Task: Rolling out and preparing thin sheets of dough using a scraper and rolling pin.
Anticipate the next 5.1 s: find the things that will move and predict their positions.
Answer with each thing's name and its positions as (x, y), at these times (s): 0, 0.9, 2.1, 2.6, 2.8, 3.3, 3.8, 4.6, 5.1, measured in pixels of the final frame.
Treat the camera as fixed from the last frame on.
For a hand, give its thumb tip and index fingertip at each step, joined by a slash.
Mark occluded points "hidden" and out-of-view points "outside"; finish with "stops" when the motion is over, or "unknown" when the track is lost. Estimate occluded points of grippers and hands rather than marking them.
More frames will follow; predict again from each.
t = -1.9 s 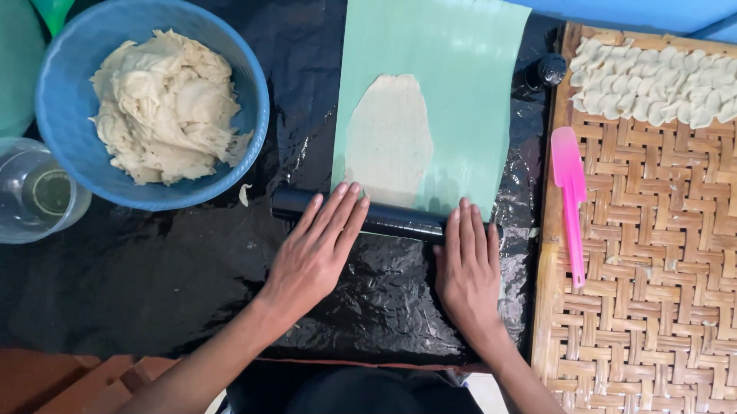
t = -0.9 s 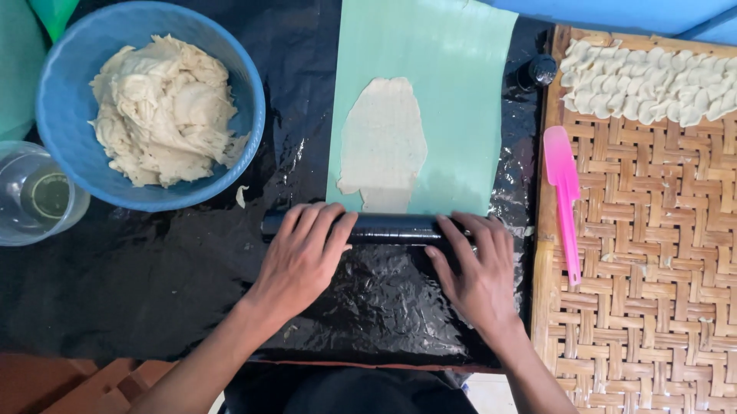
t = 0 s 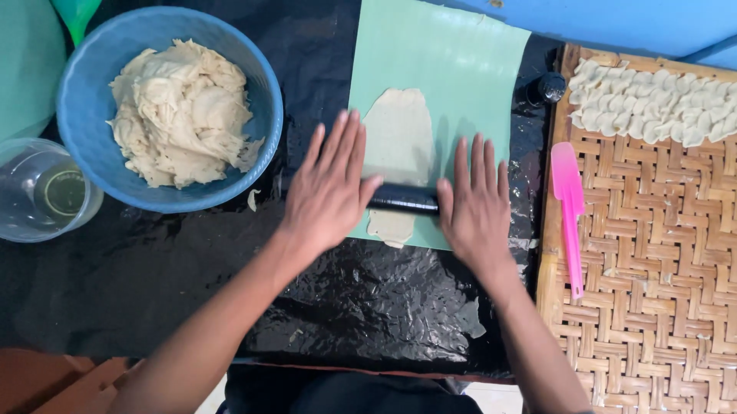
black rolling pin: (395, 198) (392, 226) (365, 106) (307, 128) stops
pink spatula: (569, 214) (569, 214) (567, 205) (452, 177) (331, 181) (133, 163) (160, 101) (161, 159) (297, 267)
small dollop of dough: hidden hidden hidden hidden hidden hidden hidden (257, 88) (358, 219)
left hand: (381, 172)/(360, 122) (348, 240)/(360, 212) (345, 173)/(318, 134) (370, 223)/(348, 185) (331, 201)/(331, 182) (158, 150)/(156, 140) (211, 79)/(211, 88) (193, 123)/(187, 129) (305, 277)/(305, 254)
right hand: (444, 178)/(469, 138) (448, 282)/(453, 260) (556, 230)/(573, 221) (455, 221)/(470, 205) (337, 221)/(347, 197) (267, 130)/(286, 105) (259, 143)/(282, 89) (265, 148)/(291, 98) (447, 281)/(457, 253)

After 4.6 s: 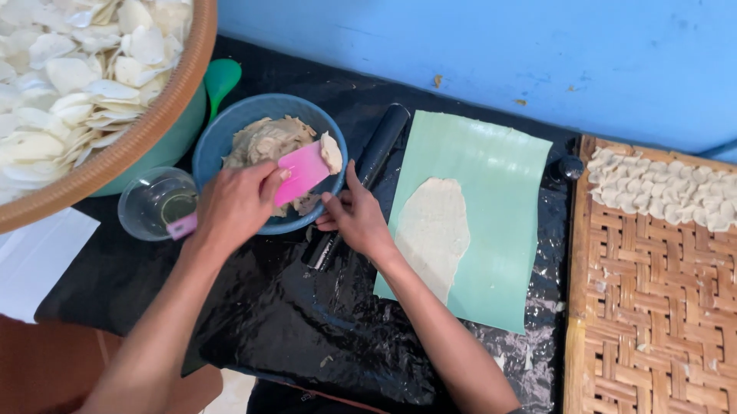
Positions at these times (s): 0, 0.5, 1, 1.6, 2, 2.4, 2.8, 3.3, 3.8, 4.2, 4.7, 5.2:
black rolling pin: (357, 186) (357, 186) (357, 186) (357, 186) (357, 186) (357, 186) (357, 186) (357, 186) (357, 186) (357, 186) (357, 186) (373, 193)
pink spatula: (260, 191) (338, 297) (351, 306) (334, 296) (323, 299) (319, 281) (354, 290) (339, 290) (331, 288) (335, 285) (303, 248) (303, 245)
small dollop of dough: (330, 152) (394, 264) (402, 264) (403, 264) (401, 269) (406, 264) (404, 258) (402, 269) (404, 265) (407, 269) (413, 278) (413, 278)
left hand: (283, 171)/(276, 176) (343, 308)/(345, 288) (348, 330)/(376, 278) (332, 314)/(362, 274) (326, 323)/(353, 274) (327, 307)/(355, 264) (374, 302)/(393, 270) (339, 306)/(374, 276) (328, 315)/(367, 271) (336, 300)/(367, 272) (303, 272)/(301, 246) (358, 259)/(335, 226)
right hand: (327, 198)/(352, 163) (475, 335)/(485, 307) (486, 325)/(484, 310) (487, 322)/(486, 306) (487, 322)/(487, 308) (488, 322)/(488, 306) (487, 323)/(486, 306) (487, 321)/(487, 305) (489, 323)/(489, 307) (491, 322)/(491, 307) (504, 325)/(501, 311) (507, 325)/(505, 313)

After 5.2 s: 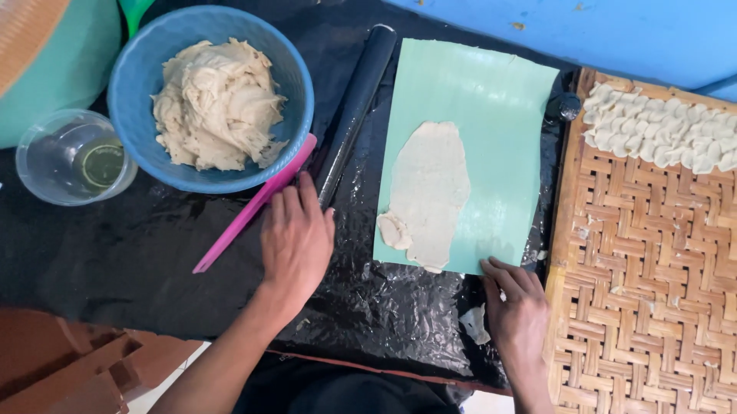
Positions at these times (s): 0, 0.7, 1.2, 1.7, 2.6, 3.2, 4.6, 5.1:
black rolling pin: (347, 130) (412, 245) (416, 230) (422, 186) (422, 208) (434, 172) (447, 151) (418, 190)
light green plastic mat: (463, 158) (463, 158) (463, 158) (463, 158) (463, 158) (463, 158) (463, 158) (459, 142)
thin rolled dough sheet: (431, 193) (431, 193) (431, 193) (431, 193) (431, 193) (431, 193) (431, 193) (424, 175)
left hand: (332, 210)/(303, 172) (343, 251)/(363, 221) (392, 229)/(375, 177) (386, 188)/(378, 147) (393, 186)/(379, 142) (388, 185)/(394, 145) (398, 172)/(400, 132) (382, 206)/(390, 171)
right hand: (487, 274)/(487, 263) (456, 261)/(470, 228) (446, 223)/(457, 184) (484, 133)/(509, 111) (458, 177)/(476, 141) (520, 102)/(522, 84) (503, 148)/(501, 126) (446, 260)/(519, 188)

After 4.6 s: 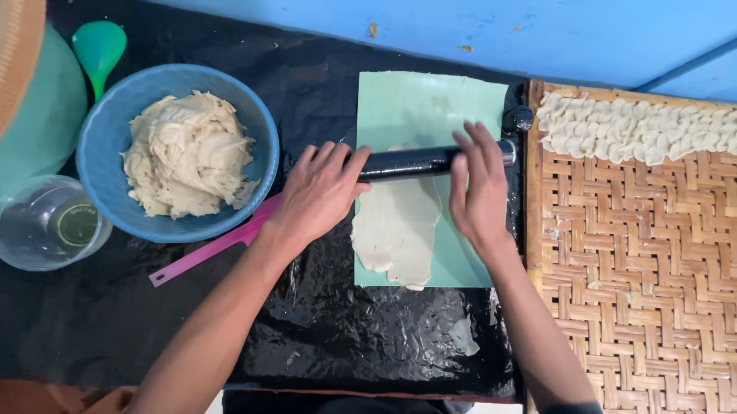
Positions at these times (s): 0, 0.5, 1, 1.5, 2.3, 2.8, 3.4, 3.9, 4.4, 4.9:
black rolling pin: (412, 163) (390, 204) (385, 211) (391, 245) (395, 245) (403, 223) (397, 257) (403, 286) (402, 266) (400, 253)
light green plastic mat: (431, 179) (417, 155) (403, 164) stops
thin rolled dough sheet: (398, 216) (388, 189) (378, 199) stops
left hand: (367, 189)/(363, 151) (356, 222)/(359, 188) (359, 202)/(345, 166) (352, 272)/(342, 224) (328, 228)/(357, 213) (342, 243)/(344, 208) (367, 302)/(333, 231) (338, 317)/(337, 279) (341, 280)/(340, 250) (374, 296)/(340, 224)
right hand: (460, 156)/(457, 135) (425, 268)/(483, 192) (437, 176)/(466, 138) (438, 246)/(465, 207) (451, 285)/(465, 255) (455, 230)/(472, 206) (447, 252)/(468, 213) (461, 306)/(470, 272) (467, 266)/(482, 237) (452, 249)/(468, 209)

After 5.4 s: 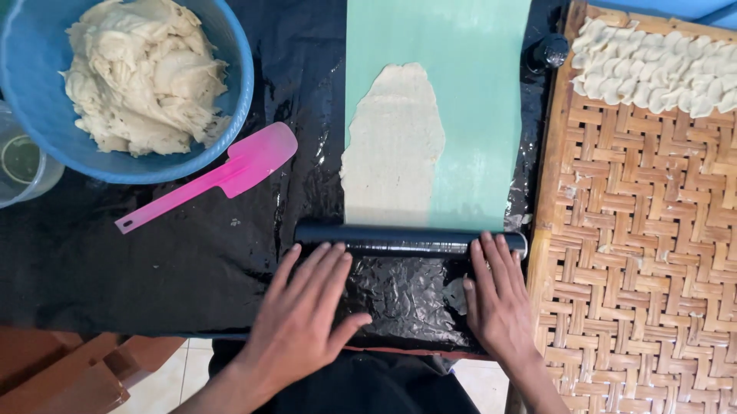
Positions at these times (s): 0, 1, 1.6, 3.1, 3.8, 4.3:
black rolling pin: (411, 241) (416, 248) (416, 248) (417, 268) (414, 280) (418, 280)
pink spatula: (218, 177) (311, 224) (326, 212) (300, 225) (327, 237) (338, 188)
light green plastic mat: (433, 106) (431, 96) (429, 79) stops
thin rolled dough sheet: (393, 149) (395, 141) (392, 123) stops
small strip of dough: hidden (397, 228) (399, 218) (406, 230) (408, 230) (435, 191)
left hand: (366, 316)/(343, 255) (324, 226)/(316, 220) (330, 214)/(329, 211) (328, 231)/(311, 230) (355, 230)/(334, 235) (384, 184)/(357, 194)
right hand: (467, 280)/(478, 242) (462, 217)/(472, 212) (453, 206)/(465, 205) (442, 256)/(453, 246) (423, 297)/(443, 261) (425, 299)/(451, 264)

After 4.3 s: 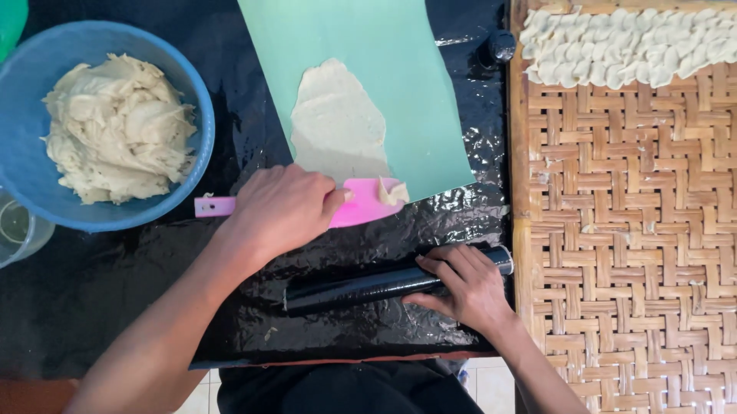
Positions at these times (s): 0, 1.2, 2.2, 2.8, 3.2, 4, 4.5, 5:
black rolling pin: (398, 281) (393, 257) (314, 221) (346, 229) (351, 196) (358, 205) (353, 233) (347, 223)
pink spatula: (305, 205) (217, 219) (214, 229) stops
light green plastic mat: (359, 90) (359, 90) (360, 125) (372, 126) stops
thin rolled dough sheet: (339, 136) (339, 136) (325, 165) (331, 162) stops
left hand: (342, 194)/(320, 207) (229, 245)/(215, 207) (315, 241)/(304, 204) (356, 244)/(344, 195) (368, 163)/(346, 112) (348, 224)/(350, 182) (329, 272)/(342, 232) (331, 244)/(334, 203)
right hand: (406, 299)/(425, 261) (419, 272)/(421, 230) (423, 259)/(416, 245) (416, 236)/(423, 195) (422, 163)/(442, 124) (424, 183)/(432, 161) (413, 272)/(433, 235) (414, 257)/(429, 225)

